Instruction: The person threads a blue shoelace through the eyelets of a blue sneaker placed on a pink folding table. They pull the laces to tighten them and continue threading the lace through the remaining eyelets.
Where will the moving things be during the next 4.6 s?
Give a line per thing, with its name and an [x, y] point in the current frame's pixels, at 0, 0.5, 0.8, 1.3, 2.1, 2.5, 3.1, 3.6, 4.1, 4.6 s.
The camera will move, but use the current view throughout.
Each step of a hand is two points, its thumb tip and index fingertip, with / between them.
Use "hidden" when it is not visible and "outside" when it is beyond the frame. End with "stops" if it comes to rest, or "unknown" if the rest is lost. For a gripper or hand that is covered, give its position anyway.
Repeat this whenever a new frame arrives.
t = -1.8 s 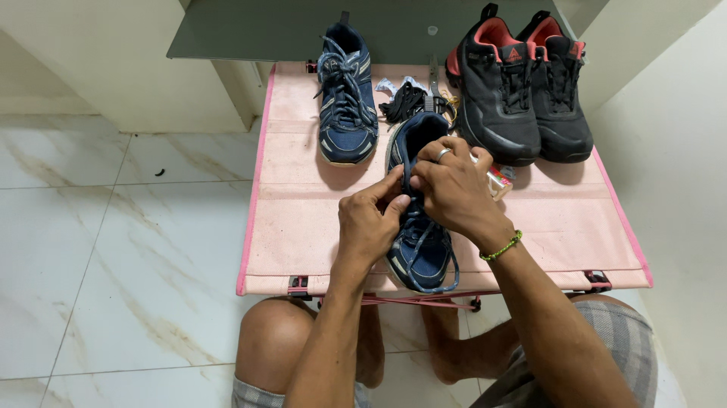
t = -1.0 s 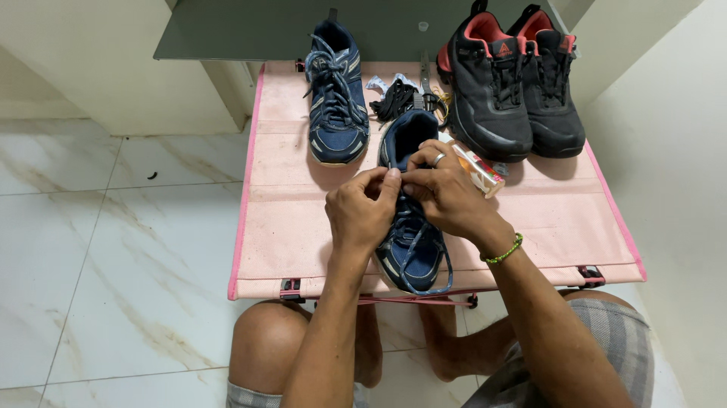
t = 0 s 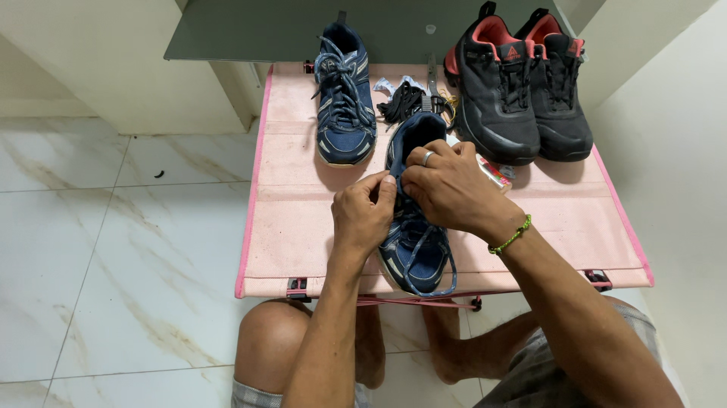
blue shoelace: [415, 228] [413, 225] [415, 221] [417, 220] [418, 219] [418, 218] [435, 230] [427, 219] [425, 218] [424, 225]
left hand: [389, 179]/[391, 170] [389, 178]/[393, 171] [389, 177]/[392, 170] [390, 176]/[393, 170] [393, 175]/[395, 168] [400, 190]/[396, 169] [406, 196]/[403, 151] [401, 189]/[406, 166] [412, 185]/[407, 189] [404, 189]/[402, 196]
right hand: [404, 186]/[413, 188] [401, 178]/[409, 186] [404, 190]/[406, 182] [413, 191]/[418, 182] [413, 184]/[416, 182] [410, 186]/[411, 182] [412, 188]/[413, 181] [410, 173]/[415, 171] [414, 178]/[412, 173] [407, 174]/[414, 175]

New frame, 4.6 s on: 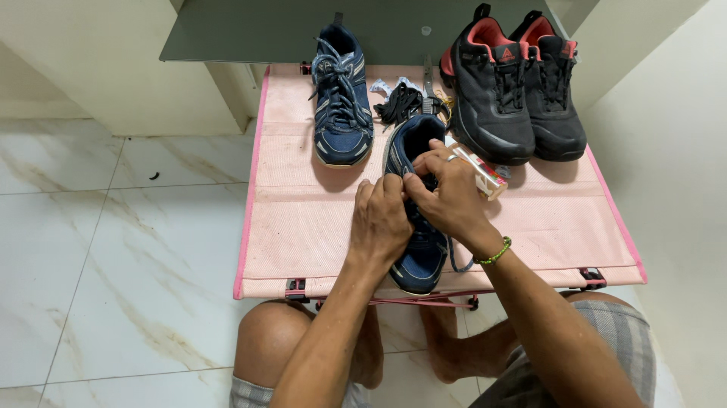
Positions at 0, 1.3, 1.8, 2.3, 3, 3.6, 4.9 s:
blue shoelace: [421, 224] [425, 209] [424, 208] [423, 208] [422, 209] [418, 202] [418, 201]
left hand: [401, 189]/[400, 196] [425, 188]/[381, 173] [402, 180]/[393, 182] [408, 181]/[405, 184] [421, 192]/[404, 187] [389, 185]/[395, 193] [360, 184]/[378, 187]
right hand: [404, 174]/[411, 175] [434, 177]/[422, 157] [442, 194]/[422, 163] [436, 193]/[440, 187] [437, 202]/[436, 184] [447, 195]/[436, 192] [448, 175]/[436, 175]

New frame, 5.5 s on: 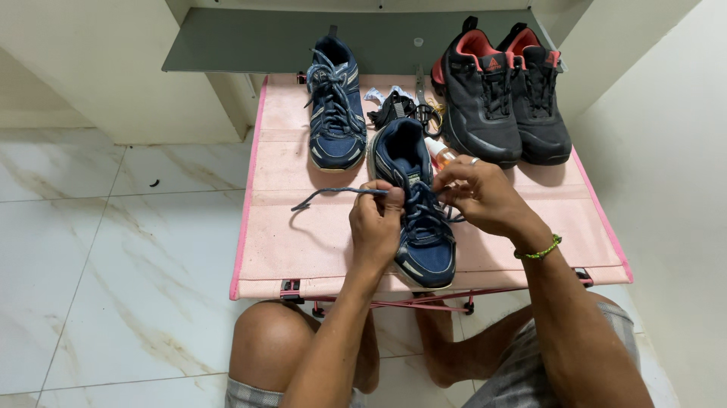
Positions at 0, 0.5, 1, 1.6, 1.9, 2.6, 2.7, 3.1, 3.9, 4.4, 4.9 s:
blue shoelace: [411, 204] [410, 204] [409, 202] [408, 202] [409, 203] [408, 205] [408, 206] [406, 205] [428, 211] [419, 205] [425, 211]
left hand: [397, 187]/[390, 192] [366, 183]/[382, 192] [368, 186]/[381, 195] [368, 188]/[386, 192] [394, 186]/[379, 185] [398, 189]/[381, 181] [394, 191]/[381, 182] [370, 183]/[370, 170] [427, 194]/[411, 223] [403, 177]/[396, 204] [429, 200]/[419, 169]
right hand: [433, 198]/[430, 192] [443, 179]/[420, 173] [430, 199]/[416, 176] [436, 192]/[429, 180] [415, 195]/[417, 188] [421, 194]/[423, 192] [422, 191]/[424, 191] [423, 190]/[420, 191] [431, 198]/[419, 165] [434, 191]/[430, 191] [428, 188]/[425, 181]

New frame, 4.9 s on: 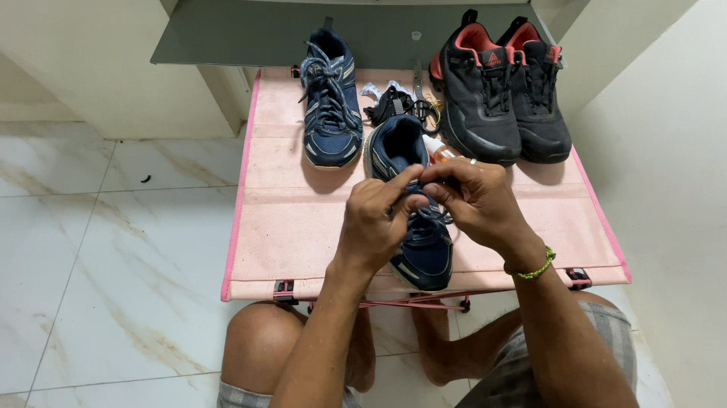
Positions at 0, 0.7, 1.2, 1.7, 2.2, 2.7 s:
left hand: [426, 198]/[416, 167] [423, 188]/[409, 160] [412, 180]/[415, 167] [412, 177]/[409, 178] [424, 173]/[427, 165] [426, 172]/[435, 169]
right hand: [425, 186]/[422, 179] [433, 179]/[430, 169] [430, 181]/[430, 174] [426, 175]/[424, 162] [433, 169]/[434, 161] [439, 172]/[438, 165]

